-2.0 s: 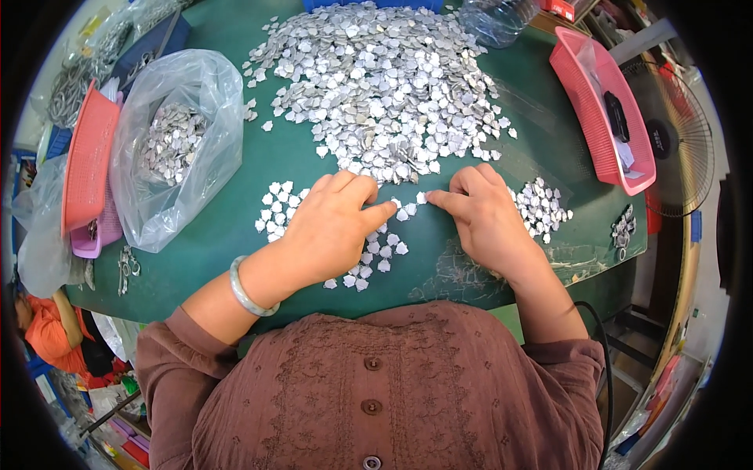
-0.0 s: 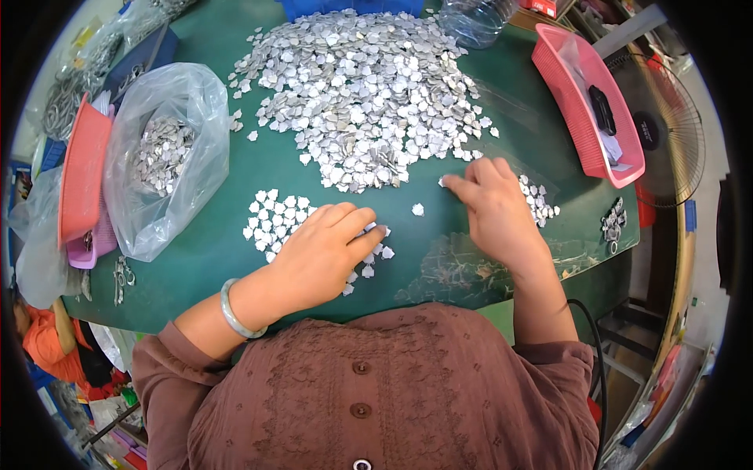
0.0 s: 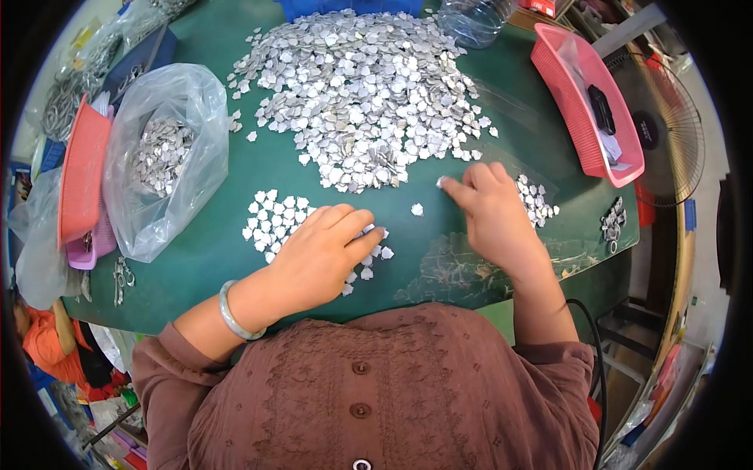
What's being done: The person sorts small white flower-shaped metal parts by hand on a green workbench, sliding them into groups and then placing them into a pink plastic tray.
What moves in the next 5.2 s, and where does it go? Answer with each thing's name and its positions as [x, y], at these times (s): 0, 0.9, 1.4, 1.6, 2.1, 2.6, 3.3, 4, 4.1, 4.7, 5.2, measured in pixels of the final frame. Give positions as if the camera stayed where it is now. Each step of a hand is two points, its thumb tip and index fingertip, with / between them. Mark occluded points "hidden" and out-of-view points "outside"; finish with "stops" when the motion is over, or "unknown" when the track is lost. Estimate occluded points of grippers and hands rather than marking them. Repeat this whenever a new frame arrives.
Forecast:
white flower-shaped metal part: hidden hidden [413, 203] [411, 239] stops
white flower-shaped metal part: hidden hidden [396, 206] [396, 206] [396, 206] [396, 206] [392, 236] stops
white flower-shaped metal part: hidden hidden hidden hidden hidden hidden hidden [412, 190] [412, 190] [412, 190] [389, 209]
white flower-shaped metal part: hidden hidden [384, 196] [386, 209] [385, 218] [385, 218] hidden hidden hidden hidden hidden
left hand: [344, 254]/[379, 235] [343, 216]/[375, 197] [348, 219]/[383, 200] [347, 224]/[384, 208] [354, 219]/[393, 195] [354, 224]/[390, 202] [341, 245]/[379, 230] [341, 220]/[372, 202] [342, 218]/[374, 200] [337, 231]/[367, 214] [323, 224]/[349, 206]
right hand: [473, 202]/[446, 187] [433, 206]/[407, 191] [450, 207]/[423, 195] [445, 208]/[417, 194] [440, 194]/[417, 181] [426, 189]/[423, 183] [430, 239]/[403, 227] [440, 196]/[423, 182] [434, 199]/[422, 185] [432, 200]/[424, 184] [426, 216]/[396, 200]

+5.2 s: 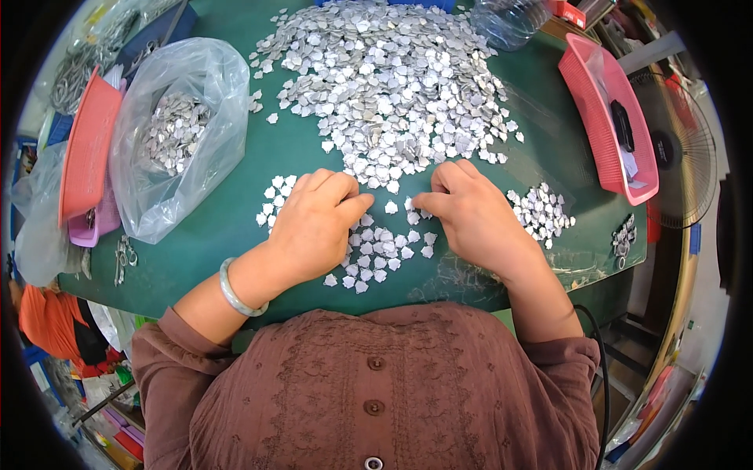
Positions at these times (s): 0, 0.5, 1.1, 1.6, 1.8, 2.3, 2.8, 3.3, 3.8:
left hand: [340, 215]/[369, 199] [347, 221]/[374, 209] [339, 212]/[374, 190] [342, 210]/[373, 191] [341, 219]/[373, 201] [339, 213]/[372, 197] [329, 223]/[357, 211] [338, 225]/[366, 213] [334, 220]/[361, 207]
right hand: [446, 214]/[417, 196] [433, 205]/[406, 193] [422, 203]/[396, 183] [424, 207]/[400, 186] [427, 209]/[401, 187] [437, 214]/[409, 197] [434, 209]/[405, 193] [429, 229]/[400, 207] [438, 223]/[413, 196]

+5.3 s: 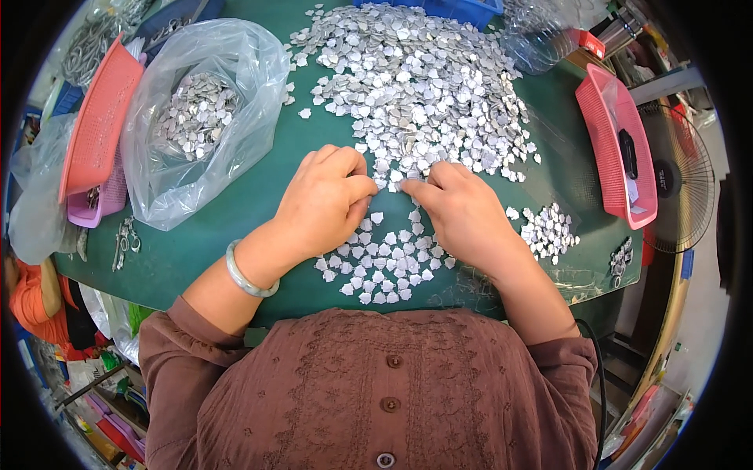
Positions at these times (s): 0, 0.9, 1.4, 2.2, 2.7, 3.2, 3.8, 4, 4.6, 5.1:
left hand: [358, 198]/[370, 187] [350, 191]/[364, 176] [352, 192]/[375, 184] [346, 200]/[372, 193] [342, 192]/[366, 188] [340, 190]/[374, 177] [341, 189]/[379, 177] [345, 191]/[382, 180] [343, 186]/[378, 172] [342, 190]/[378, 182]
right hand: [435, 208]/[410, 191] [388, 194]/[391, 191] [514, 209]/[520, 209] [395, 185]/[395, 182] [429, 195]/[423, 192] [431, 217]/[411, 205] [430, 235]/[404, 218] [440, 208]/[424, 191] [432, 193]/[422, 176] [424, 212]/[409, 197]

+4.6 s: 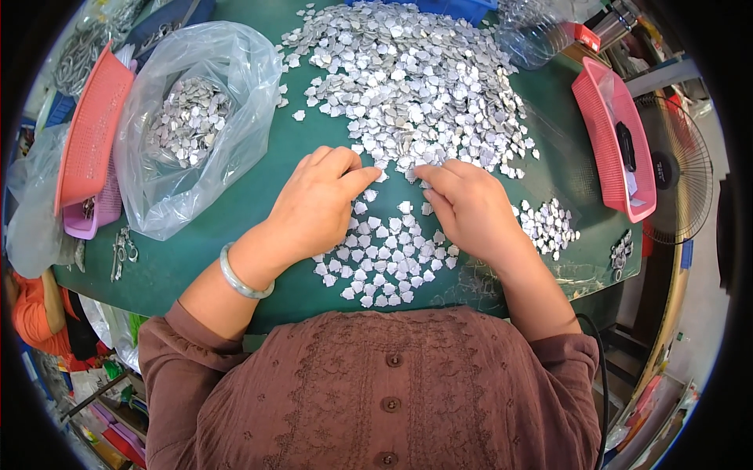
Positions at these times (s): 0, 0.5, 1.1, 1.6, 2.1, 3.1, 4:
left hand: [340, 188]/[375, 173] [339, 192]/[376, 183] [341, 186]/[378, 174] [328, 179]/[359, 168] [339, 187]/[371, 178] [361, 220]/[393, 218] [368, 214]/[406, 206]
right hand: [431, 193]/[420, 176] [424, 211]/[408, 197] [425, 196]/[411, 181] [420, 181]/[408, 166] [425, 195]/[416, 184] [448, 210]/[430, 193] [462, 203]/[449, 186]

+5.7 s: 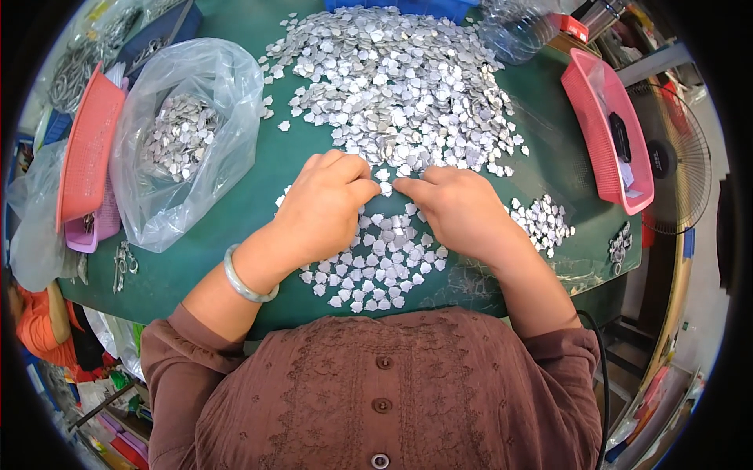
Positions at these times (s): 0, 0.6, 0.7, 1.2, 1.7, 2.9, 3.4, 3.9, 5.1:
left hand: [349, 199]/[376, 192] [344, 192]/[380, 177] [346, 195]/[379, 183] [352, 203]/[382, 198] [360, 211]/[392, 204] [358, 196]/[392, 186] [363, 198]/[395, 191] [361, 196]/[395, 188] [359, 200]/[389, 198]
right hand: [422, 205]/[403, 187] [428, 206]/[404, 185] [428, 203]/[408, 184] [413, 199]/[411, 189] [436, 210]/[424, 193] [437, 184]/[421, 170] [444, 186]/[430, 180] [447, 192]/[432, 183] [429, 197]/[433, 193]

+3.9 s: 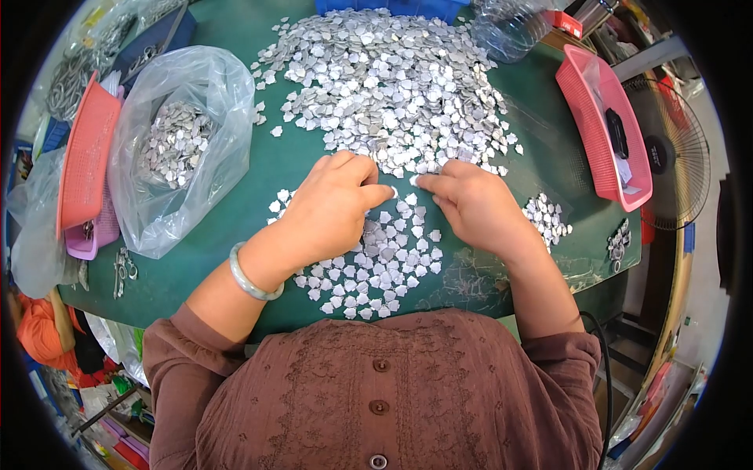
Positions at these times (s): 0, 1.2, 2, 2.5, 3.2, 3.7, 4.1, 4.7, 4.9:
left hand: [354, 200]/[388, 191] [352, 203]/[382, 201] [353, 207]/[386, 200] [352, 201]/[391, 194] [351, 200]/[378, 196] [346, 200]/[367, 200] [357, 200]/[392, 192] [358, 202]/[388, 200] [357, 203]/[387, 200]
right hand: [440, 194]/[425, 184] [423, 199]/[426, 195] [492, 200]/[498, 200] [452, 199]/[435, 185] [436, 206]/[417, 190] [434, 203]/[409, 184] [460, 189]/[441, 172] [426, 197]/[424, 191] [438, 189]/[439, 185]

